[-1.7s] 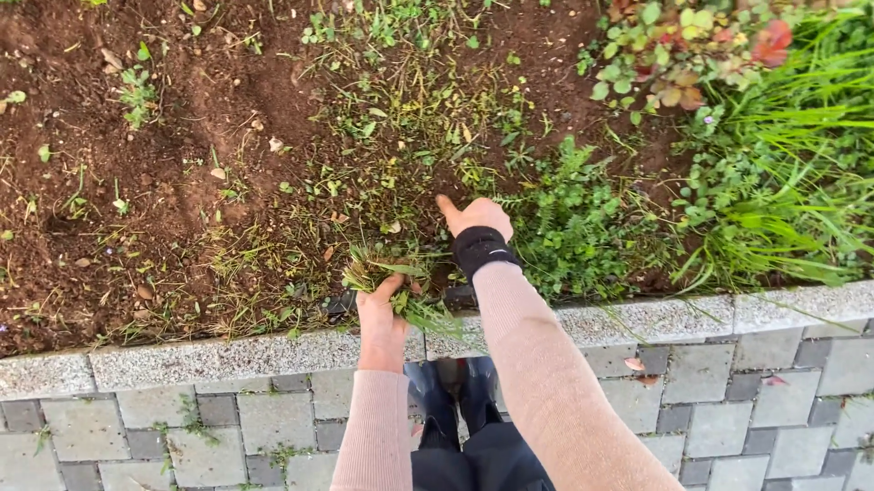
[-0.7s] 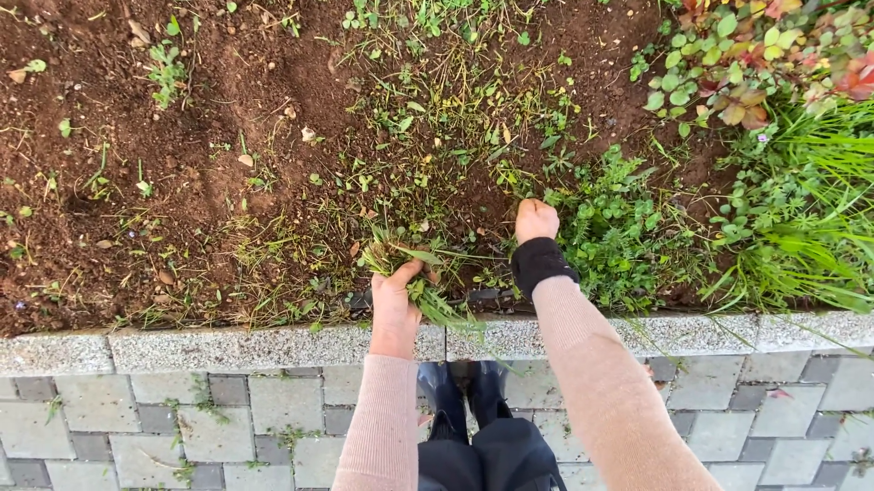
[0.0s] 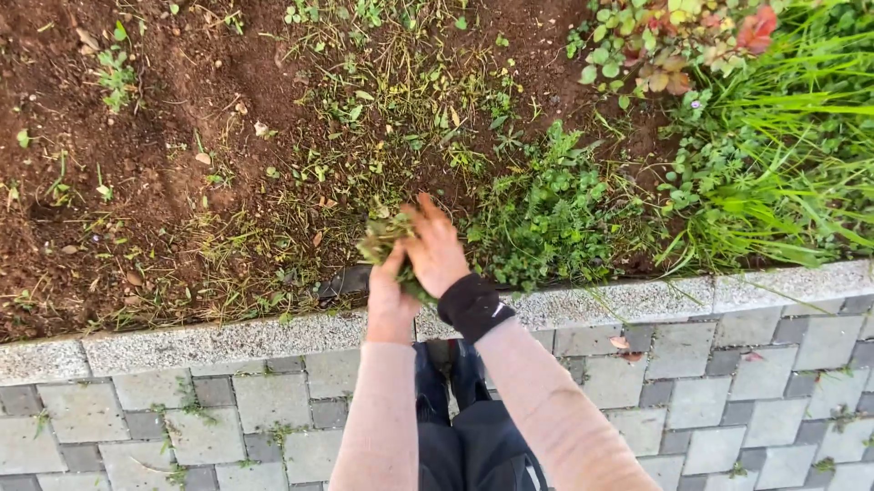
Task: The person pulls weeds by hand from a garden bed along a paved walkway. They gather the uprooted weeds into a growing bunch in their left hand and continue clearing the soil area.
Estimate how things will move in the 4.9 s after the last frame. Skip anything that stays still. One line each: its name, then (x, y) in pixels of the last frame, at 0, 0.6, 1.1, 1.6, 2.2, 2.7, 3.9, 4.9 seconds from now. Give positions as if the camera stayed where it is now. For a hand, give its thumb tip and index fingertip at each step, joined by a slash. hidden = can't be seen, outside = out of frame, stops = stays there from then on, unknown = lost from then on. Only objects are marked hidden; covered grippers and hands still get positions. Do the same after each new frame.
bunch of grassy weeds: (389, 243) (382, 270) (332, 281) (324, 283) (325, 285) (322, 290) (330, 291) (325, 299)
left hand: (409, 245)/(408, 239) (398, 265)/(392, 256) (344, 275)/(340, 269) (341, 280)/(333, 271) (339, 283)/(332, 275) (342, 287)/(336, 280) (347, 289)/(338, 281) (341, 295)/(332, 285)
right hand: (411, 244)/(407, 244) (440, 263)/(450, 219) (484, 226)/(488, 227) (455, 197)/(459, 191) (417, 250)/(426, 248) (398, 241)/(405, 226) (468, 247)/(476, 250) (458, 270)/(468, 267)

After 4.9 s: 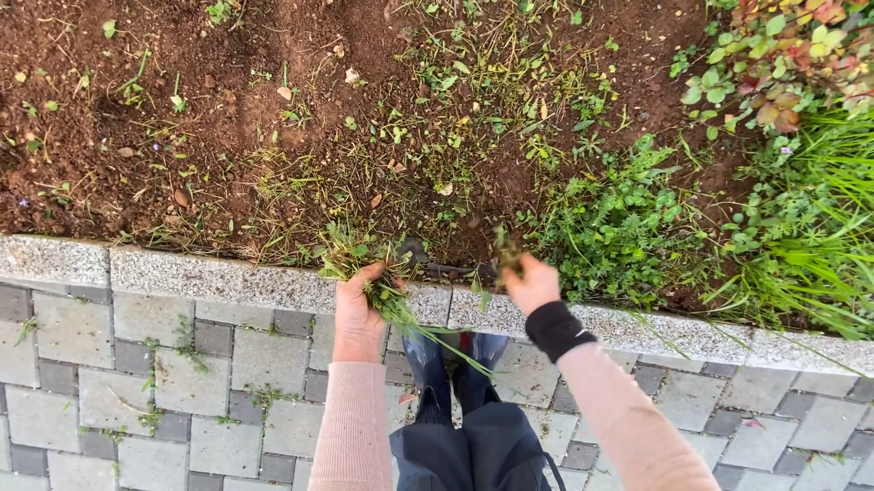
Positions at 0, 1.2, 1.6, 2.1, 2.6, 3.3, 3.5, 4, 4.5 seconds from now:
bunch of grassy weeds: (365, 266) (271, 282) (263, 288) (261, 287) (269, 291) (255, 297) (250, 296) (251, 297) (250, 270)
left hand: (383, 266)/(373, 253) (286, 281)/(281, 271) (277, 286)/(274, 276) (277, 284)/(270, 273) (280, 288)/(274, 277) (266, 291)/(259, 280) (264, 294)/(256, 282) (263, 296)/(256, 286) (259, 270)/(255, 257)
right hand: (497, 266)/(505, 265) (383, 219)/(392, 201) (392, 208)/(392, 193) (362, 261)/(380, 243) (387, 268)/(381, 260) (320, 247)/(380, 244) (358, 258)/(384, 245) (380, 251)/(387, 243) (261, 254)/(257, 236)

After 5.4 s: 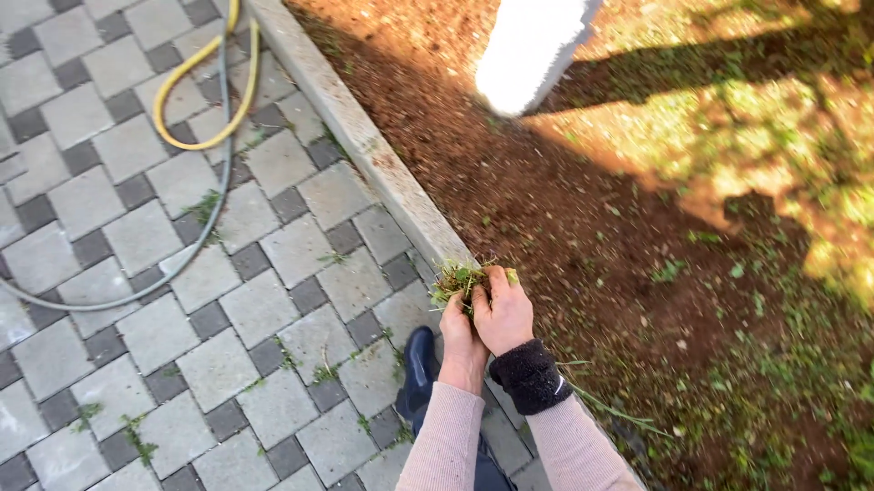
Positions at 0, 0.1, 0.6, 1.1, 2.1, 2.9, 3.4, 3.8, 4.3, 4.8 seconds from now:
bunch of grassy weeds: (464, 284) (458, 283) (408, 193) (327, 13) outside outside hidden hidden hidden hidden
left hand: (468, 287)/(472, 283) (465, 285)/(468, 282) (411, 195)/(419, 196) (339, 23)/(344, 22) outside outside outside outside (359, 80)/(357, 85) (425, 287)/(425, 297)
right hand: (477, 288)/(482, 272) (473, 284)/(478, 268) (421, 202)/(429, 185) (337, 32)/(339, 16) outside outside outside outside (375, 83)/(371, 85) (438, 312)/(433, 301)

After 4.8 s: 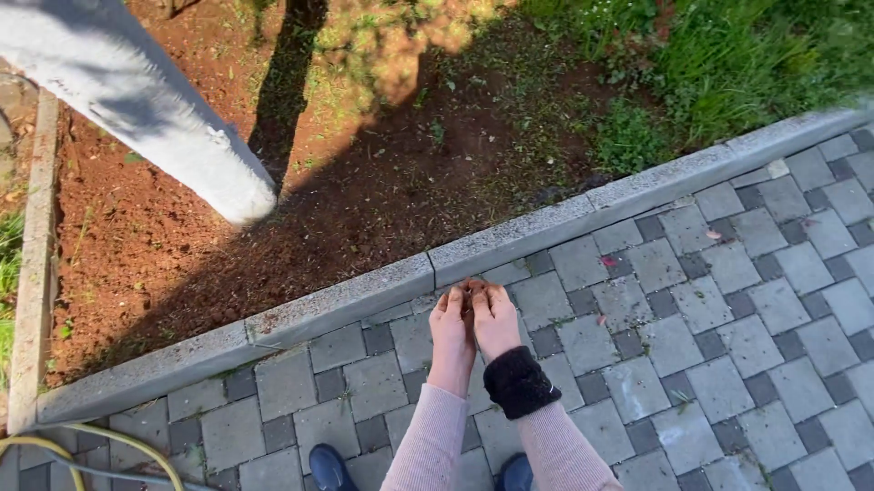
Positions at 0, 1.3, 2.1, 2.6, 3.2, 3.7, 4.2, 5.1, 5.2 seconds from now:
left hand: (461, 286)/(466, 291) outside outside outside outside outside outside outside outside
right hand: (480, 293)/(473, 294) outside outside outside outside outside outside outside outside

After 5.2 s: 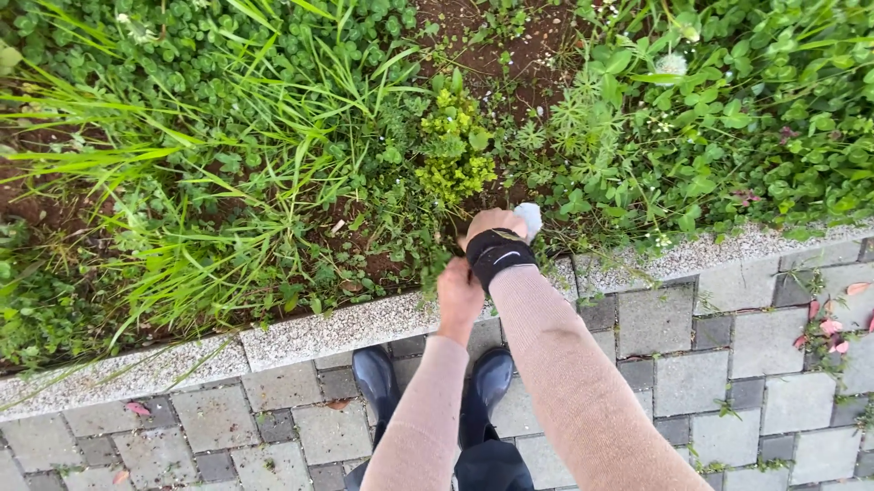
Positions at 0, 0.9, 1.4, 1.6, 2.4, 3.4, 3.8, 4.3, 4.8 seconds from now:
leafy weed clump with soil root ball: (467, 248) (482, 242) (486, 245) (485, 247) (490, 240) (560, 169) (539, 190) (556, 137) (677, 167)
left hand: (476, 270)/(484, 271) (476, 243)/(482, 247) (490, 244)/(494, 248) (491, 254)/(492, 255) (491, 233)/(474, 250) (456, 246)/(454, 238) (460, 252)/(461, 251) (466, 254)/(466, 251) (471, 259)/(479, 255)
right hand: (475, 241)/(486, 246) (484, 233)/(500, 243) (490, 237)/(498, 248) (491, 248)/(500, 259) (487, 248)/(489, 247) (578, 198)/(575, 190) (553, 201)/(556, 208) (536, 210)/(541, 214) (673, 213)/(669, 208)

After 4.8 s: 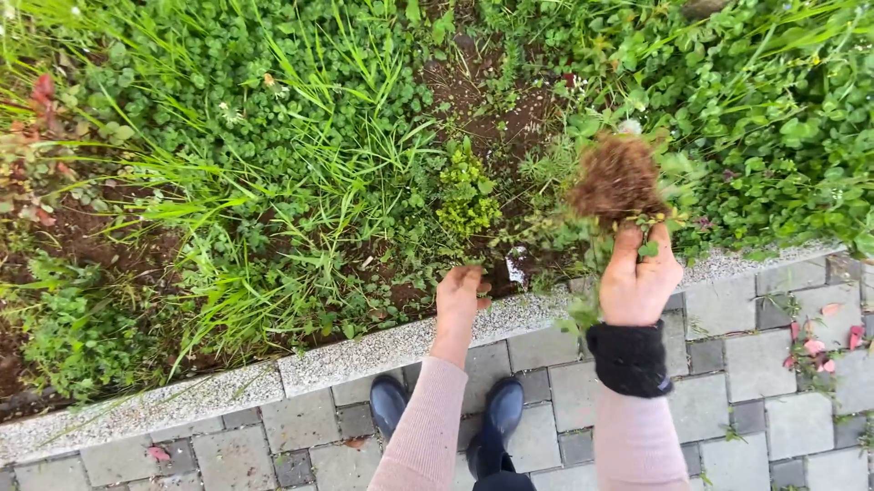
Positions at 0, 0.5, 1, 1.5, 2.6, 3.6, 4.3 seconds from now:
leafy weed clump with soil root ball: (617, 194) (545, 228) (529, 268) (461, 270) (462, 267) (461, 264) (363, 281)
left hand: (475, 275)/(481, 273) (480, 277)/(480, 274) (497, 277)/(491, 289) (488, 269)/(469, 283) (497, 262)/(470, 293) (493, 254)/(479, 279) (384, 273)/(401, 279)
right hand: (619, 225)/(618, 224) (543, 240)/(549, 252) (513, 301)/(525, 311) (509, 284)/(505, 269) (525, 221)/(533, 223) (510, 231)/(519, 239) (387, 274)/(395, 273)

